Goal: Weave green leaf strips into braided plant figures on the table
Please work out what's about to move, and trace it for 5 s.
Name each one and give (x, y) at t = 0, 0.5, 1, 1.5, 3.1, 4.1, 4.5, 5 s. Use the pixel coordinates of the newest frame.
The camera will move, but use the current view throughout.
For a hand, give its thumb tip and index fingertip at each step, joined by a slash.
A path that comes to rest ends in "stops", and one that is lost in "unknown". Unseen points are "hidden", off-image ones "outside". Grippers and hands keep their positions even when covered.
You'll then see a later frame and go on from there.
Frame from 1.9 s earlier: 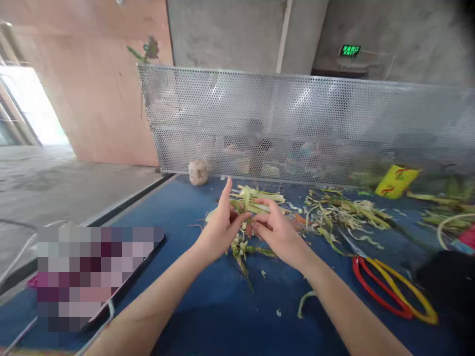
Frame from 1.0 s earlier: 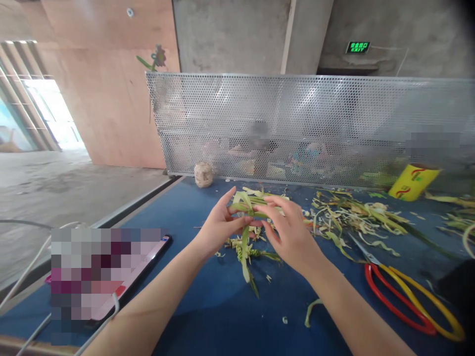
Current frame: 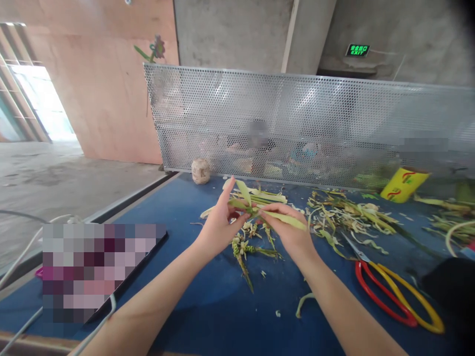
green leaf strip braid with four loose ends: (252, 211) (244, 210) (242, 209) (243, 209) (246, 215) (246, 225) (251, 223) (251, 222)
left hand: (250, 216)/(233, 179) (241, 212)/(220, 177) (242, 225)/(231, 185) (251, 223)/(231, 184) (257, 226)/(247, 191) (255, 222)/(255, 215) (255, 218)/(254, 211) (255, 218)/(249, 202)
right hand: (260, 213)/(260, 213) (253, 226)/(253, 230) (255, 210)/(253, 218) (253, 204)/(248, 207) (246, 207)/(248, 200) (251, 219)/(241, 218) (261, 219)/(263, 224) (256, 222)/(251, 227)

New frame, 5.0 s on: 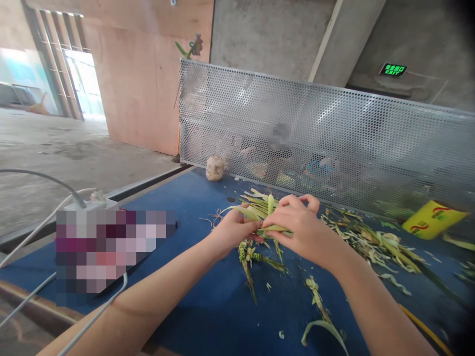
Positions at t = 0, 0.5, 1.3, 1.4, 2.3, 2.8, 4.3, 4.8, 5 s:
green leaf strip braid with four loose ends: (265, 227) (272, 225) (268, 228) (267, 226) (278, 216) (274, 210) (279, 219) (276, 216) (262, 199)
left hand: (270, 224)/(264, 206) (266, 232)/(255, 202) (273, 226)/(252, 172) (271, 224)/(258, 173) (279, 229)/(264, 188) (262, 218)/(253, 175) (273, 217)/(271, 196) (268, 212)/(264, 195) (253, 197)/(250, 188)
right hand: (271, 229)/(265, 232) (279, 225)/(277, 234) (271, 223)/(269, 226) (270, 223)/(269, 225) (282, 209)/(283, 216) (284, 208)/(287, 215) (291, 209)/(280, 206) (319, 180)/(312, 161) (325, 179)/(312, 185)

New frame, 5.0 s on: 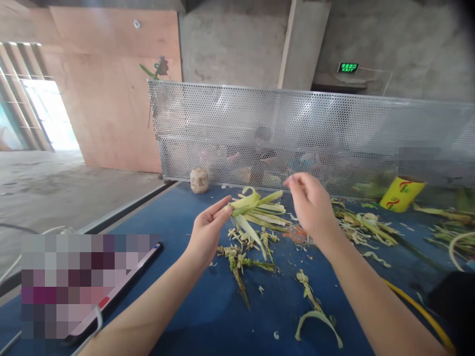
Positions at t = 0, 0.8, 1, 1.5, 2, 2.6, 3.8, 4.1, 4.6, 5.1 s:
green leaf strip braid with four loose ends: (242, 206) (253, 213) (255, 215) (256, 209) (263, 212) (260, 231) (269, 224) (265, 231) (264, 225) (263, 231)
left hand: (232, 207)/(231, 197) (236, 214)/(217, 187) (234, 215)/(212, 187) (239, 212)/(215, 193) (247, 221)/(230, 194) (250, 222)/(234, 197) (264, 252)/(236, 207) (255, 225)/(226, 195) (249, 218)/(215, 201) (261, 229)/(235, 203)
right hand: (291, 179)/(285, 185) (238, 218)/(238, 196) (240, 216)/(239, 194) (244, 213)/(237, 211) (255, 211)/(251, 214) (251, 236)/(252, 241) (269, 221)/(267, 221) (257, 233)/(255, 238) (265, 223)/(254, 228) (263, 230)/(261, 226)

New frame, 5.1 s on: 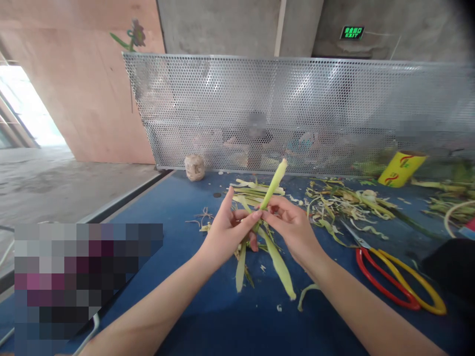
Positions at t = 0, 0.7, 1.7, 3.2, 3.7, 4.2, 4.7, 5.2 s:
green leaf strip braid with four loose ends: (261, 214) (246, 210) (264, 210) (260, 219) (261, 221) (259, 215) (261, 220) (247, 210)
left hand: (259, 212)/(231, 187) (253, 210)/(216, 180) (258, 218)/(219, 170) (255, 211)/(224, 182) (265, 222)/(230, 188) (265, 219)/(246, 185) (272, 228)/(244, 186) (252, 210)/(241, 188)
right hand: (261, 213)/(259, 208) (260, 222)/(260, 227) (267, 204)/(256, 210) (254, 219)/(257, 230) (259, 212)/(248, 215) (264, 210)/(259, 213) (271, 203)/(263, 207) (258, 224)/(267, 243)

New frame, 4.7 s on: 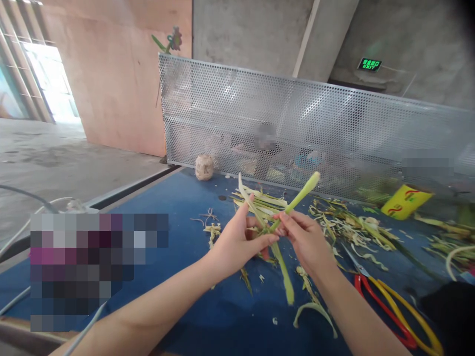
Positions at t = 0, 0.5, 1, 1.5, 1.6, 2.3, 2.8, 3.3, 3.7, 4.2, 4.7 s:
green leaf strip braid with four loose ends: (270, 228) (257, 217) (254, 216) (267, 219) (270, 221) (270, 226) (271, 227) (261, 234) (265, 228) (269, 221) (268, 220)
left hand: (281, 238)/(257, 194) (263, 217)/(254, 195) (256, 209)/(248, 191) (264, 217)/(246, 181) (266, 224)/(248, 179) (266, 230)/(251, 193) (264, 224)/(251, 196) (263, 218)/(242, 186) (261, 213)/(247, 189) (257, 212)/(250, 191) (272, 230)/(255, 197)
right hand: (281, 214)/(272, 216) (267, 232)/(273, 252) (261, 236)/(258, 249) (263, 223)/(247, 220) (265, 224)/(252, 221) (265, 225)/(264, 226) (276, 215)/(266, 227) (255, 234)/(257, 243) (269, 220)/(261, 234) (270, 225)/(261, 220) (267, 225)/(263, 226)

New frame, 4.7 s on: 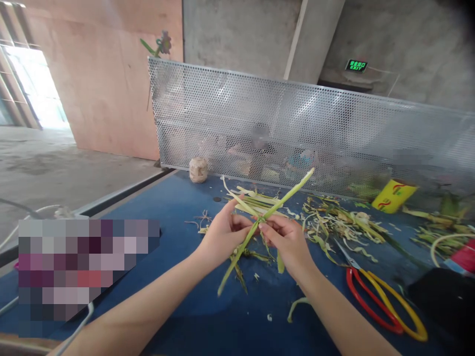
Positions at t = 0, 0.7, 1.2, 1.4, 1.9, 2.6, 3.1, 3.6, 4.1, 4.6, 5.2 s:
green leaf strip braid with four loose ends: (260, 220) (257, 223) (267, 217) (265, 217) (262, 221) (259, 224) (263, 224) (265, 222) (262, 226) (264, 228) (251, 215)
left hand: (264, 228)/(247, 197) (266, 234)/(250, 205) (254, 228)/(249, 203) (253, 217)/(259, 207) (250, 213)/(250, 194) (258, 220)/(239, 194) (260, 223)/(224, 196) (263, 223)/(228, 199) (264, 229)/(244, 197) (269, 231)/(252, 194) (251, 219)/(243, 197)
right hand: (259, 224)/(256, 225) (257, 227)/(254, 232) (265, 219)/(253, 213) (263, 222)/(253, 214) (263, 226)/(249, 215) (264, 223)/(252, 215) (272, 218)/(267, 217) (275, 220)/(269, 223) (267, 224)/(261, 228) (274, 218)/(266, 218) (269, 229)/(265, 216)

